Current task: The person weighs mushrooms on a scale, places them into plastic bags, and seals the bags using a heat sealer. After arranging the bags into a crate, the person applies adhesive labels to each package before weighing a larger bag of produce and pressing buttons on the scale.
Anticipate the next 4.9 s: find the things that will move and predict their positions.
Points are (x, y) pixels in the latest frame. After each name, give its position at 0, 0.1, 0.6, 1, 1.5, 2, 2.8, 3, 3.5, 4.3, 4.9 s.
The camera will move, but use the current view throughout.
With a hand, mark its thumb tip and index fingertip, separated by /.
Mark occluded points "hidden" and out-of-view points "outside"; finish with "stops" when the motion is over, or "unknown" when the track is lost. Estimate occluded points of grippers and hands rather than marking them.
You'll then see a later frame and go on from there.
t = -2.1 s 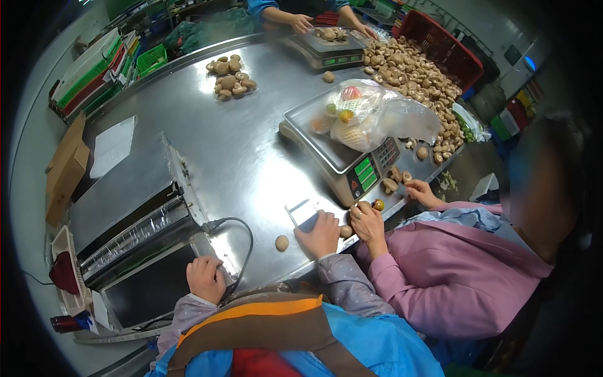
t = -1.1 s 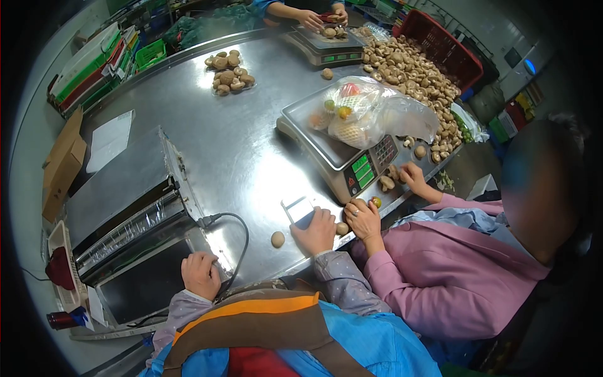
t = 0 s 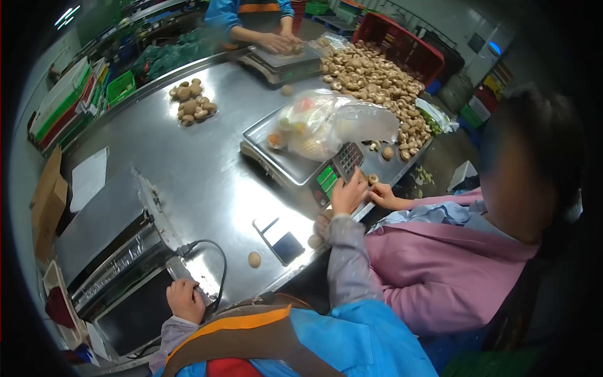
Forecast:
right hand: (337, 181)/(355, 169) (348, 172)/(358, 160) (325, 172)/(329, 166) (270, 247)/(287, 228) (270, 246)/(287, 230) (265, 247)/(288, 229) (267, 247)/(287, 228) (267, 247)/(287, 228) (282, 252)/(294, 222) (276, 244)/(290, 223) (276, 243)/(288, 226)

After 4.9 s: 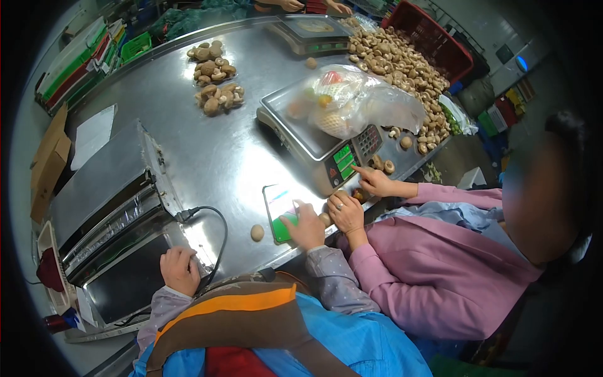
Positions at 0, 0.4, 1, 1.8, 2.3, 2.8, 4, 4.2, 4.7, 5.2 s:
left hand: (189, 262)/(192, 255) (189, 262)/(192, 255) (190, 263)/(193, 255) (192, 264)/(192, 257) (187, 247)/(189, 234) (187, 255)/(188, 242) (191, 263)/(192, 254) stops
right hand: (282, 218)/(297, 202) (283, 218)/(297, 202) (283, 218)/(297, 202) (287, 217)/(300, 205) (357, 333)/(371, 333) (432, 281)/(439, 275) (276, 228)/(300, 206) (275, 227)/(299, 205) (281, 222)/(299, 202) (285, 226)/(302, 196)

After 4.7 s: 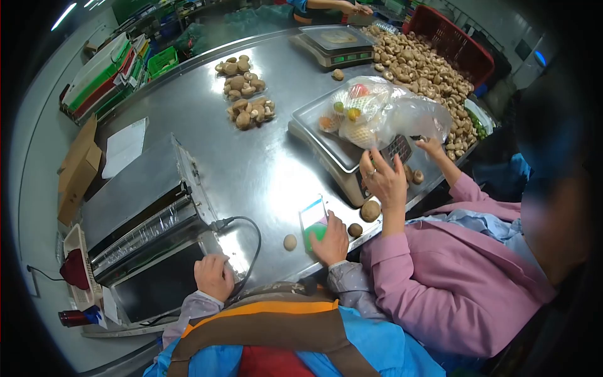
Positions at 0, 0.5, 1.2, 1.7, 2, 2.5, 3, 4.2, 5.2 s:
smartphone: (315, 223) (314, 224) (318, 223) (313, 221) (315, 219) (316, 203) (365, 129) (383, 129) (383, 129)
left hand: (224, 269)/(227, 261) (225, 269)/(227, 260) (222, 267)/(224, 258) (224, 270)/(226, 260) (225, 268)/(226, 260) (223, 270)/(224, 265) (224, 271)/(224, 266) (225, 267)/(226, 262) (225, 333)/(221, 328)
right hand: (314, 232)/(331, 212) (317, 235)/(333, 207) (316, 208)/(331, 195) (305, 246)/(334, 219) (311, 241)/(334, 218) (309, 231)/(321, 212) (353, 147)/(360, 145) (351, 224)/(350, 221) (316, 237)/(317, 225)

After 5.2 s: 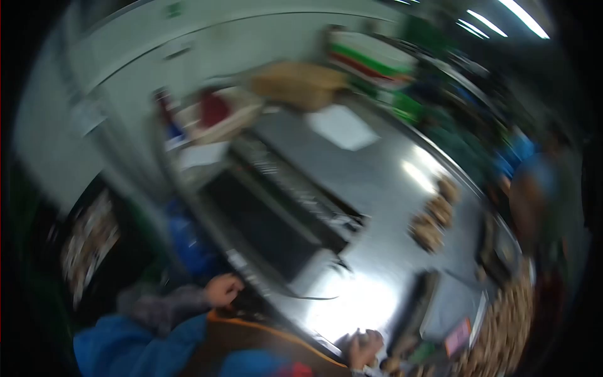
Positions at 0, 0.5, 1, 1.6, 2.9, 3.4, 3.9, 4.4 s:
narrow white label backing sheet: (203, 155) (203, 155) (203, 155) (112, 186) (92, 338) (189, 169) (255, 128) (255, 128)
left hand: (235, 292)/(240, 288) (176, 264)/(173, 257) (130, 284)/(133, 281) (90, 212)/(105, 209) (107, 363)/(105, 360) (101, 281)/(103, 283) (123, 208)/(124, 208) (131, 213)/(128, 211)
right hand: (356, 337)/(366, 333) (309, 308)/(319, 300) (167, 176)/(175, 169) (113, 183)/(106, 183) (101, 348)/(105, 349) (151, 183)/(151, 185) (170, 175)/(178, 170) (180, 267)/(182, 265)

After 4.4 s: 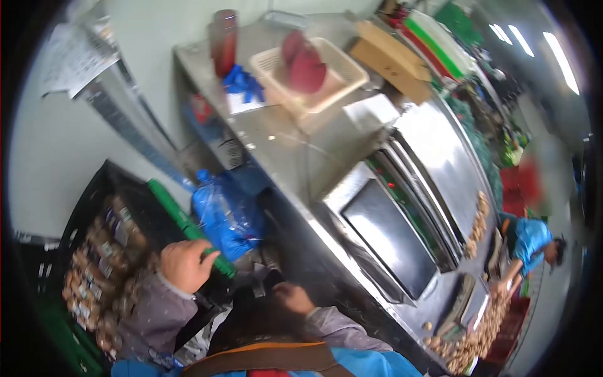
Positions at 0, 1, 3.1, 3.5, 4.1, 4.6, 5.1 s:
large white sheet with green labels: hidden hidden hidden (288, 318) outside outside outside
left hand: (216, 257)/(208, 254) (201, 326)/(190, 323) unknown
right hand: (277, 293)/(275, 287) (296, 288)/(295, 284) unknown

